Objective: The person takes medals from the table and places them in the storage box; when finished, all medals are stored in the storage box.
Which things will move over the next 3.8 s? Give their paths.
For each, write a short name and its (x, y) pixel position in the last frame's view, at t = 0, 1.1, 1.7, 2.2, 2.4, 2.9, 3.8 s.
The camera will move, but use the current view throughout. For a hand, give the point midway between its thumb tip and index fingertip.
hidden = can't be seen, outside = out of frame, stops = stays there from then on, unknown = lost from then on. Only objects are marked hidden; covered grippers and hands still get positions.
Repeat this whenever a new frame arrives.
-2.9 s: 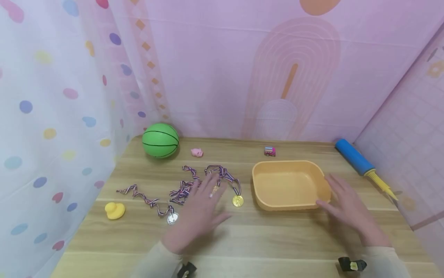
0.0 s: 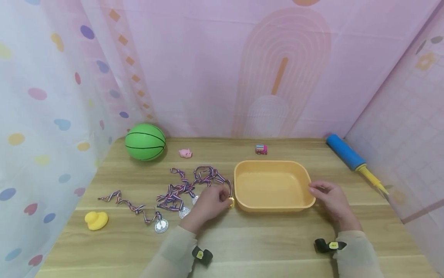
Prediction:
gold medal with striped ribbon: (231, 203) (229, 201) (228, 200) (222, 188) (217, 180) (208, 156) (244, 143)
left hand: (220, 198) (222, 202) (218, 198) (210, 184) (205, 177) (194, 154) (229, 141)

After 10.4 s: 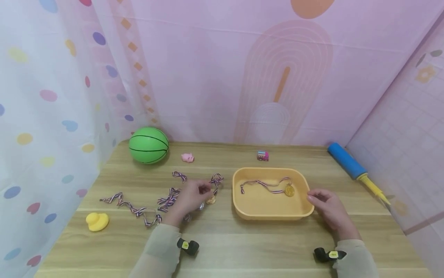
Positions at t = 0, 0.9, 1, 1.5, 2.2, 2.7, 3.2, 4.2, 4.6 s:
bronze medal with striped ribbon: (211, 199) (211, 198) (211, 198) (210, 198) (211, 197) (211, 199) (211, 193) (205, 170) (205, 154)
left hand: (203, 190) (204, 196) (205, 196) (205, 197) (205, 197) (205, 194) (203, 187) (196, 163) (194, 148)

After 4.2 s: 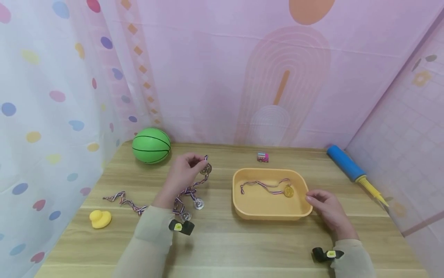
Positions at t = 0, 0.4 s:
bronze medal with striped ribbon: (206, 169) (206, 154)
left hand: (197, 162) (195, 148)

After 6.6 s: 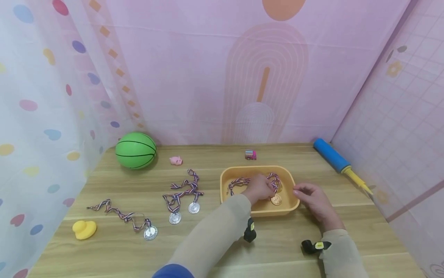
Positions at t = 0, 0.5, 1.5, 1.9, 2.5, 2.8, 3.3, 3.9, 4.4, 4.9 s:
silver medal with striped ribbon: (194, 208) (194, 208) (194, 208) (194, 208) (195, 208) (195, 207) (195, 207) (195, 207) (196, 205) (196, 198)
left hand: (262, 194) (261, 192) (191, 186) (186, 197) (185, 202) (186, 203) (187, 206) (187, 207) (187, 200) (184, 194)

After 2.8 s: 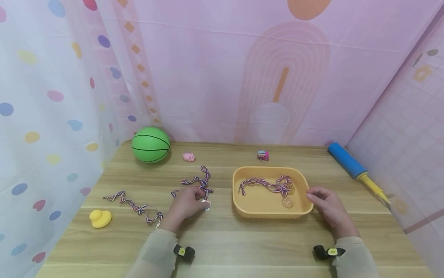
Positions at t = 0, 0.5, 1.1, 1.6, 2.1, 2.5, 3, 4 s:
silver medal with striped ribbon: (206, 205) (206, 204) (207, 204) (208, 202) (208, 195) (205, 187) (205, 181) (225, 160)
left hand: (198, 200) (199, 202) (198, 204) (199, 197) (196, 190) (192, 183) (190, 177) (212, 155)

